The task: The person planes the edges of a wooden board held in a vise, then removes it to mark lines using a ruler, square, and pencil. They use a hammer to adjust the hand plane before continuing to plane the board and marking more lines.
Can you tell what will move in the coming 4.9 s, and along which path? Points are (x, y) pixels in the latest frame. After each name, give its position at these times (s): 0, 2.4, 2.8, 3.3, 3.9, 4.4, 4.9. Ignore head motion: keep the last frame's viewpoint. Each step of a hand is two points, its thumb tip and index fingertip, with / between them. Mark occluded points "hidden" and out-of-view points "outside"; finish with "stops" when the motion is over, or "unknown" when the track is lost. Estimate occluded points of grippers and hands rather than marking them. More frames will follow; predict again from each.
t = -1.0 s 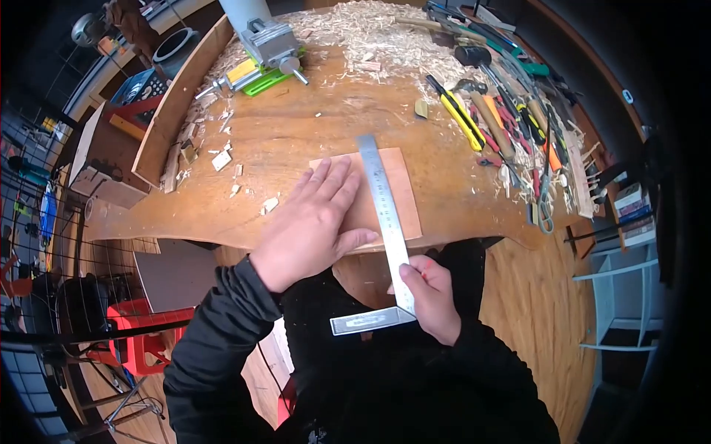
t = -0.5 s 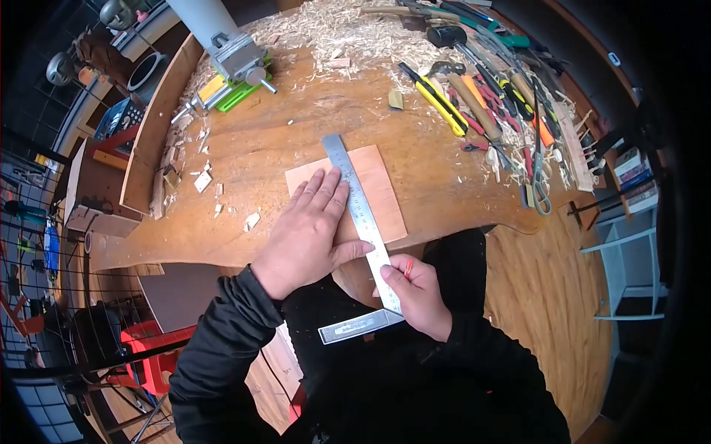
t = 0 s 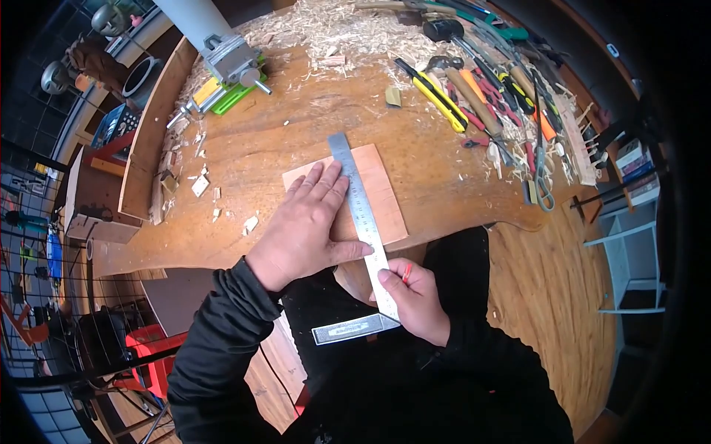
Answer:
red pencil: (408, 271) (406, 272) (410, 276) (415, 184) (370, 141) (367, 144) (384, 180)
right hand: (380, 274)/(372, 276) (380, 272)/(373, 276) (389, 272)/(386, 276) (413, 170)/(406, 188) (365, 139)/(362, 141) (365, 139)/(364, 144) (379, 179)/(379, 184)

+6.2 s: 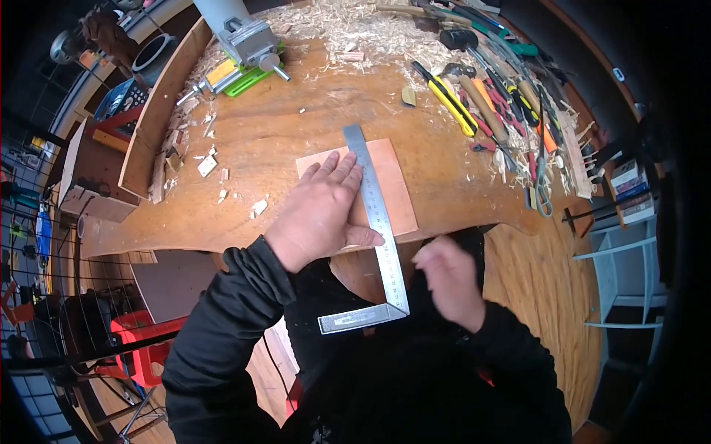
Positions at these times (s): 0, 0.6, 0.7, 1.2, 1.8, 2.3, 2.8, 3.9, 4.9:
metal try square: (379, 221) (485, 183) (483, 190) (469, 178) (456, 185) (450, 193) (406, 213) (408, 222) (408, 224)
red pencil: hidden (509, 244) (508, 247) (504, 237) (492, 242) hidden hidden hidden hidden
left hand: (373, 246)/(353, 163) (329, 268)/(296, 196) (330, 268)/(298, 201) (335, 265)/(314, 213) (343, 266)/(323, 227) (359, 264)/(336, 232) (363, 246)/(345, 218) (397, 235)/(387, 166) (401, 237)/(388, 172)
right hand: (424, 253)/(420, 261) (490, 231)/(483, 239) (490, 235)/(484, 243) (483, 228)/(477, 236) (471, 233)/(464, 241) (457, 248)/(452, 253) (422, 273)/(413, 279) (415, 278)/(405, 284) (416, 279)/(408, 288)

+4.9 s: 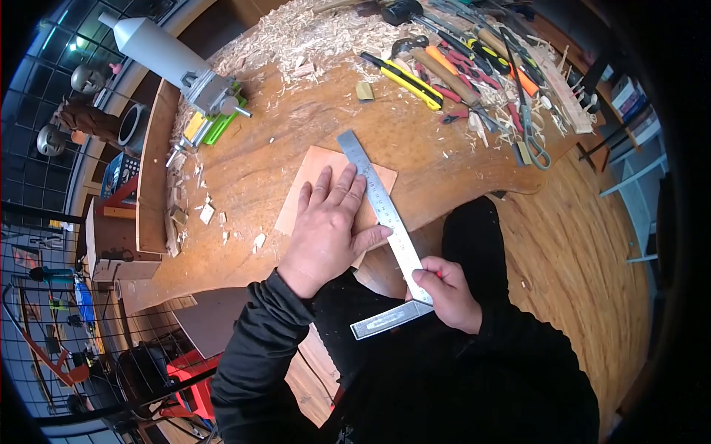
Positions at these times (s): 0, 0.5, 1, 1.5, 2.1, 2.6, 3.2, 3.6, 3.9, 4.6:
metal try square: (391, 221) (390, 219) (388, 220) (388, 220) (389, 220) (354, 253) (345, 253) (347, 250) (353, 250) (358, 251)
right hand: (414, 273)/(408, 283) (414, 272)/(406, 281) (412, 274)/(405, 283) (412, 273)/(405, 283) (411, 274)/(405, 283) (397, 299)/(398, 312) (396, 303)/(396, 315) (397, 300)/(397, 313) stops

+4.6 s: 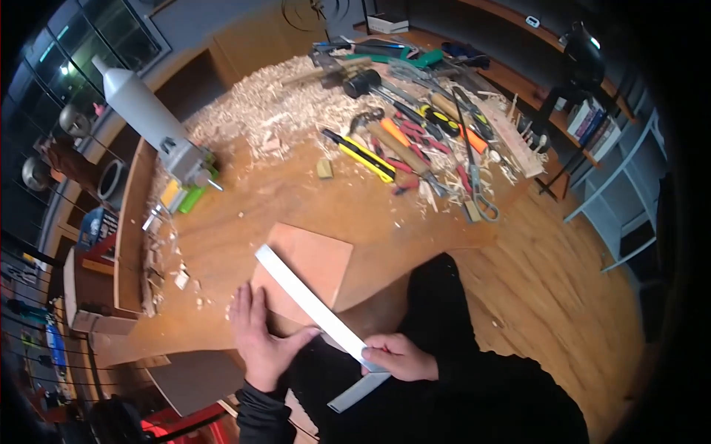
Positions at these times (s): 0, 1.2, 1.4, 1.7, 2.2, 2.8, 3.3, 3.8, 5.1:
metal try square: (322, 316) (349, 287) (354, 287) (346, 294) (351, 290) (355, 287) (351, 291) (369, 274) (365, 273)
right hand: (362, 354)/(363, 364) (377, 335)/(370, 338) (380, 332)/(374, 337) (375, 339)/(369, 342) (375, 336)/(370, 341) (376, 335)/(372, 341) (373, 337)/(366, 342) (390, 318)/(384, 325) (393, 315)/(387, 323)

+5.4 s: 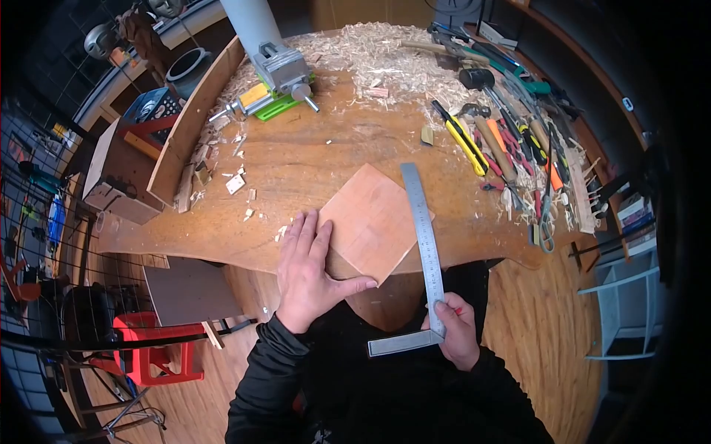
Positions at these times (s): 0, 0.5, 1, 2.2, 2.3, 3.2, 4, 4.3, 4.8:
metal try square: (429, 253) (426, 254) (408, 255) (396, 259) (397, 260) (398, 263) (409, 262) (412, 261) (415, 261)
red pencil: (459, 311) hidden hidden (421, 321) (421, 321) (420, 323) (433, 325) stops
right hand: (439, 301)/(430, 305) (433, 304)/(424, 307) (413, 309)/(402, 311) (396, 317)/(392, 318) (394, 318)/(389, 320) (397, 320)/(391, 319) (406, 321)/(402, 320) stops

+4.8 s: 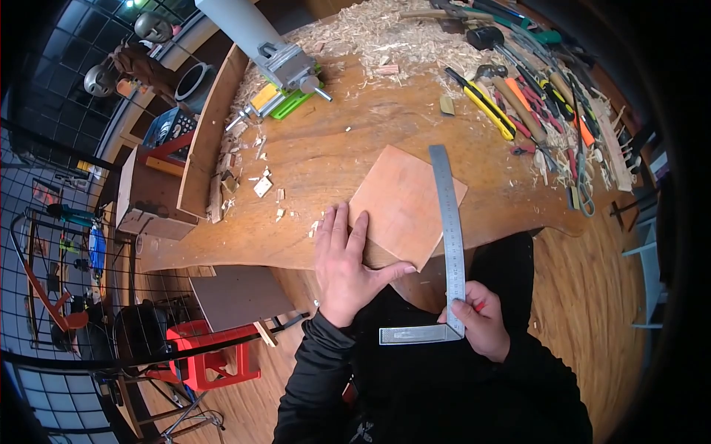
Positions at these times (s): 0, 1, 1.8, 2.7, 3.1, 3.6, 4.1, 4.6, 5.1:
metal try square: (452, 241) (452, 240) (467, 240) (415, 232) (396, 243) (389, 251) (389, 253) (385, 248) (335, 211)
red pencil: (480, 306) (482, 304) (496, 305) (440, 320) (484, 211) (462, 219) (456, 233) (458, 239) (463, 237)
left hand: (410, 266)/(362, 216) (411, 268)/(361, 216) (416, 252)/(385, 203) (434, 233)/(401, 198) (406, 252)/(380, 222) (398, 254)/(369, 223) (398, 254)/(369, 224) (394, 252)/(367, 221) (348, 207)/(317, 171)
right hand: (453, 302)/(449, 301) (458, 300)/(453, 300) (474, 298)/(467, 298) (418, 327)/(426, 309) (468, 224)/(478, 201) (453, 229)/(463, 207) (447, 239)/(451, 214) (445, 240)/(451, 214) (449, 240)/(453, 219)

